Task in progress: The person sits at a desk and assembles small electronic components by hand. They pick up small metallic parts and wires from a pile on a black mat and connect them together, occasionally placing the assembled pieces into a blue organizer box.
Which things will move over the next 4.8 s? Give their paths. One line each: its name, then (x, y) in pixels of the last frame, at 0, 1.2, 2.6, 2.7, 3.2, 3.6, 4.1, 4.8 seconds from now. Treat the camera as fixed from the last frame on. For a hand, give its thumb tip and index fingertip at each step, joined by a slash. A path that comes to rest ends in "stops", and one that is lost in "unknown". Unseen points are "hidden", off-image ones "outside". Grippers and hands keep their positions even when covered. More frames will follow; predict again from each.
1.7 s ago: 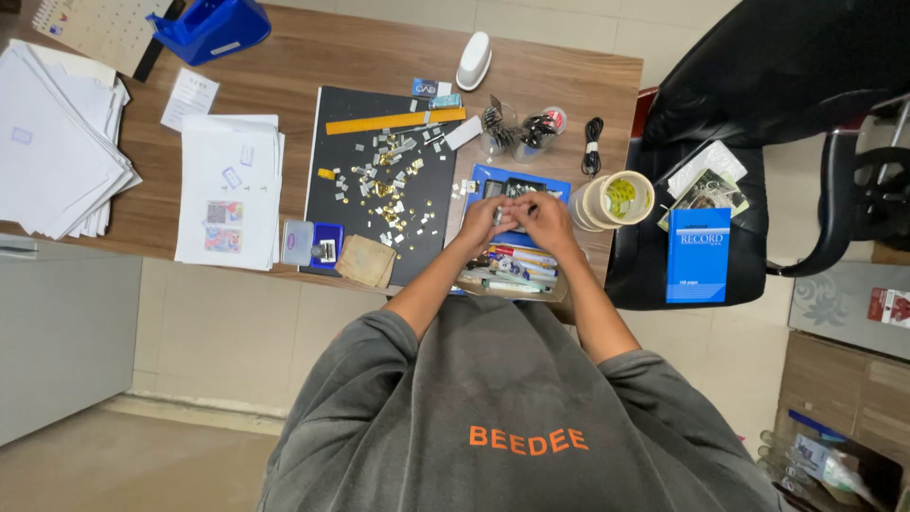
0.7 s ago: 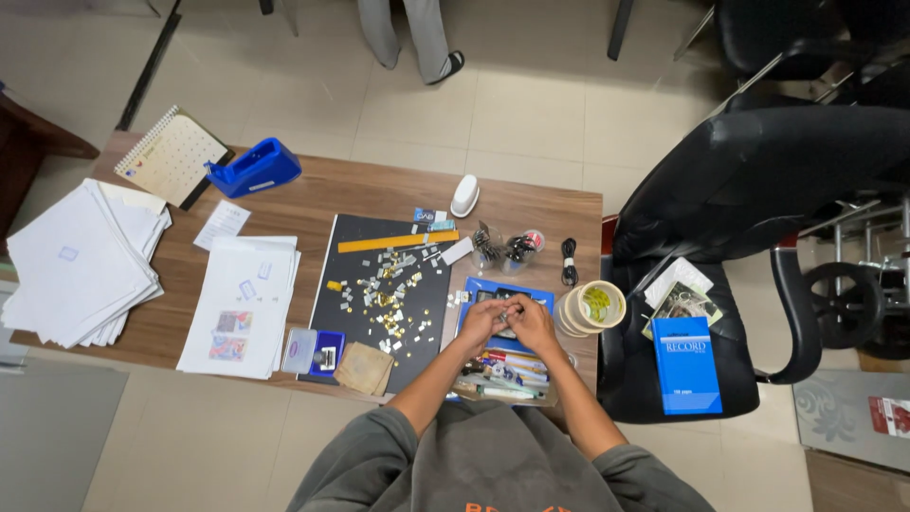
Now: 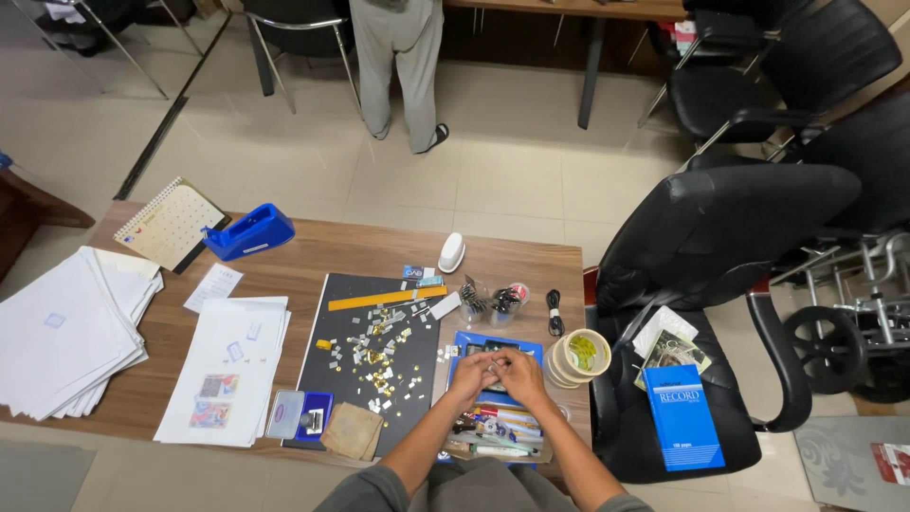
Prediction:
left hand: (490, 357)/(500, 354) (494, 368)/(486, 353) (391, 386)/(389, 367) (391, 397)/(392, 370) (387, 373)/(390, 373) (382, 365)/(387, 358) (386, 345)/(396, 329) (375, 351)/(374, 347)
right hand: (492, 367)/(494, 356) (493, 371)/(493, 363) (436, 363)/(437, 360) (424, 366)/(426, 366) (416, 352)/(416, 347) (413, 336)/(416, 315) (402, 349)/(406, 343) (400, 354)/(411, 343)

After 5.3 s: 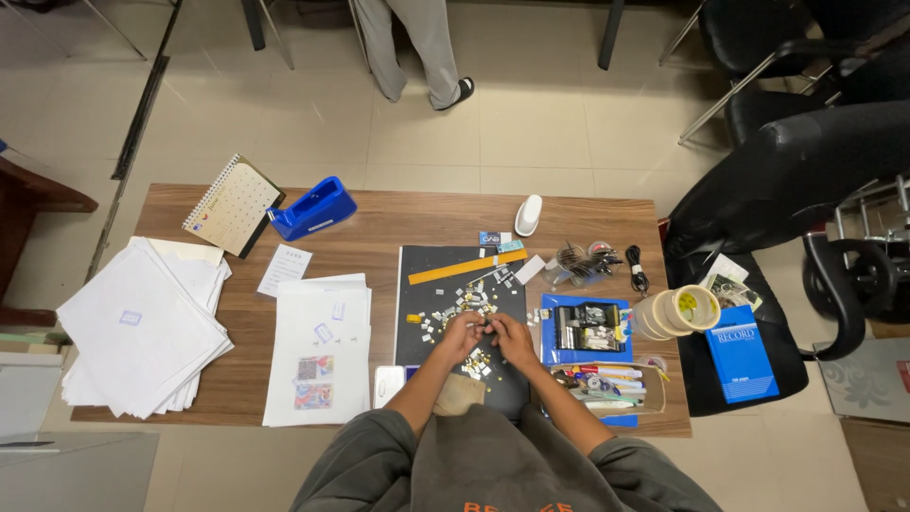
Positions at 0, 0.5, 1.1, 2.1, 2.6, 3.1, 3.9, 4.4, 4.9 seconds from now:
handful of small metallic parts: (479, 329) (537, 344) (556, 346) (592, 329) hidden hidden hidden hidden hidden
left hand: (479, 316)/(480, 316) (542, 329)/(545, 331) (559, 330)/(559, 328) (583, 317)/(591, 319) (525, 335)/(525, 329) (476, 341)/(476, 333) (468, 318)/(468, 298) (469, 314)/(472, 306) (462, 314)/(469, 298)
right hand: (493, 321)/(488, 315) (563, 327)/(561, 318) (618, 309)/(615, 303) (596, 326)/(595, 322) (600, 309)/(610, 307) (490, 311)/(491, 297) (490, 309)/(488, 295) (491, 315)/(488, 302) (496, 313)/(489, 307)

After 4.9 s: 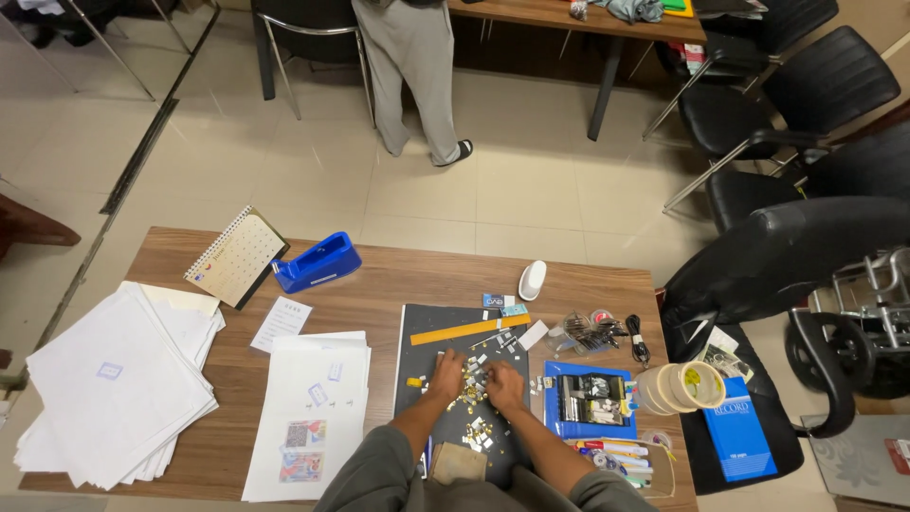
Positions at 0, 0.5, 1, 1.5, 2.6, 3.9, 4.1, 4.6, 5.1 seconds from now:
handful of small metallic parts: hidden hidden (470, 387) (487, 391) (570, 400) (572, 396) (570, 397) (583, 394) (587, 396)
left hand: (458, 374)/(466, 357) (453, 379)/(462, 369) (467, 377)/(466, 375) (480, 374)/(495, 375) (574, 387)/(576, 385) (573, 383)/(576, 381) (571, 385)/(575, 382) (571, 388)/(570, 377) (576, 388)/(584, 381)
right hand: (493, 373)/(486, 367) (497, 392)/(499, 381) (490, 383)/(492, 372) (489, 387)/(488, 381) (599, 380)/(597, 372) (609, 381)/(609, 379) (607, 380)/(608, 377) (598, 393)/(594, 386) (594, 404)/(591, 389)

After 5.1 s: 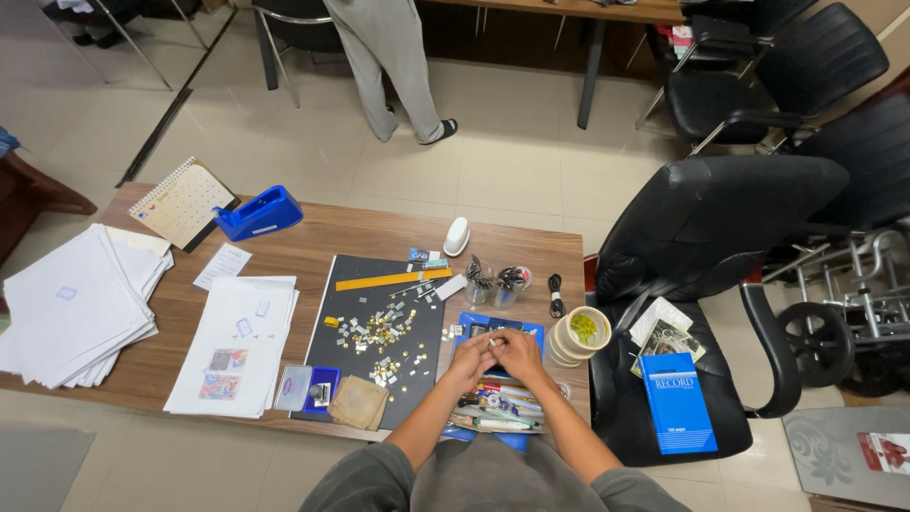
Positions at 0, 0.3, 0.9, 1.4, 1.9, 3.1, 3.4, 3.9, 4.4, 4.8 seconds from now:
handful of small metallic parts: (492, 344) (476, 352) (479, 349) (486, 347) (466, 357) hidden hidden (345, 313) (376, 329) (373, 328)
left hand: (487, 338)/(497, 333) (479, 338)/(485, 337) (473, 338)/(483, 336) (479, 335)/(487, 336) (468, 343)/(475, 339) (363, 331)/(371, 329) (355, 328)/(363, 325) (349, 297)/(357, 302) (379, 314)/(379, 318) (377, 315)/(377, 317)
right hand: (491, 348)/(492, 335) (501, 328)/(502, 318) (482, 341)/(483, 335) (490, 344)/(489, 341) (512, 339)/(514, 337) (402, 271)/(407, 262) (397, 269)/(404, 263) (340, 315)/(344, 307) (422, 293)/(432, 277) (419, 299)/(422, 288)

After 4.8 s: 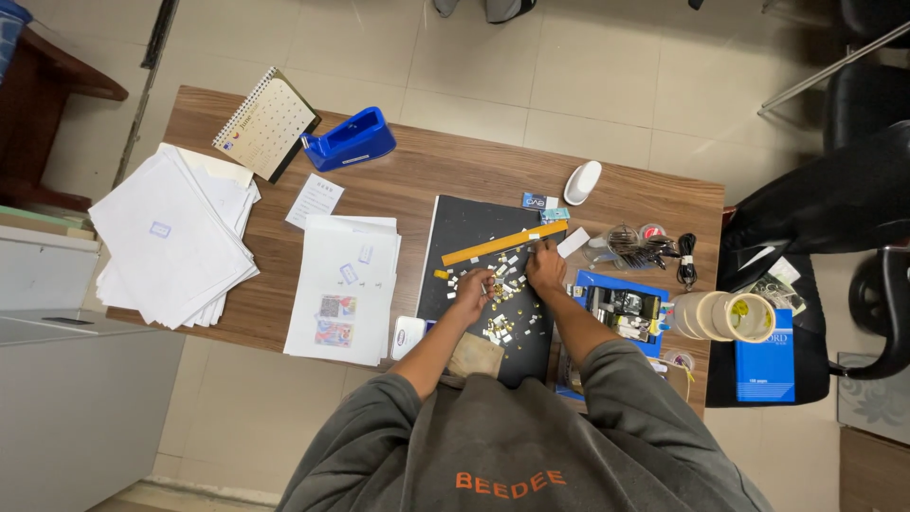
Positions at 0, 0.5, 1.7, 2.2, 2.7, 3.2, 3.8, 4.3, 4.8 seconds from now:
handful of small metallic parts: (486, 286) (487, 285) (485, 284) (475, 287) (514, 295) (576, 318) (626, 327) (631, 322) (617, 315)
left hand: (491, 271)/(491, 273) (495, 268)/(495, 270) (489, 262)/(485, 273) (480, 267)/(478, 276) (512, 271)/(516, 275) (583, 302)/(584, 307) (624, 320)/(629, 315) (628, 310)/(627, 309) (618, 315)/(621, 305)
right hand: (532, 254)/(535, 241) (526, 255)/(526, 253) (525, 250)/(526, 239) (520, 264)/(520, 246) (516, 299)/(519, 287) (642, 314)/(646, 307) (648, 319)/(647, 313) (648, 327)/(647, 321) (656, 307)/(658, 305)

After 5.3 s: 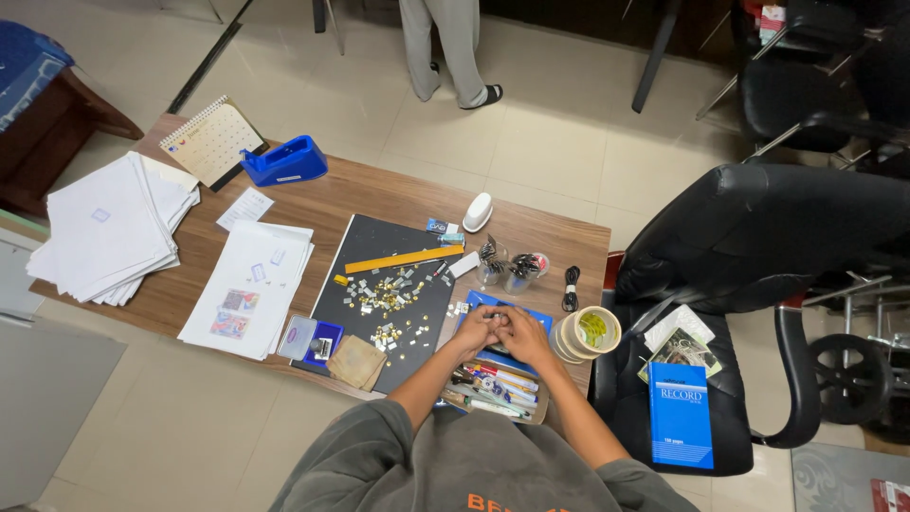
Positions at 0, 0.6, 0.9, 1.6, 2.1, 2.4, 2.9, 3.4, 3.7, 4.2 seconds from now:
handful of small metallic parts: (496, 323) (499, 321) (507, 310) (511, 306) (507, 299) (505, 305) hidden hidden hidden hidden
left hand: (498, 318)/(503, 311) (497, 316)/(503, 312) (506, 310)/(504, 307) (508, 305)/(509, 302) (503, 302)/(495, 295) (497, 308)/(492, 302) (435, 315)/(433, 310) (365, 296)/(363, 290) (376, 290)/(379, 281) (390, 273)/(391, 268)
right hand: (500, 331)/(497, 312) (500, 326)/(501, 313) (503, 317)/(509, 304) (514, 305)/(513, 299) (517, 300)/(519, 295) (512, 308)/(514, 303) (451, 301)/(450, 295) (409, 281)/(405, 269) (405, 282)/(406, 277) (428, 282)/(431, 283)

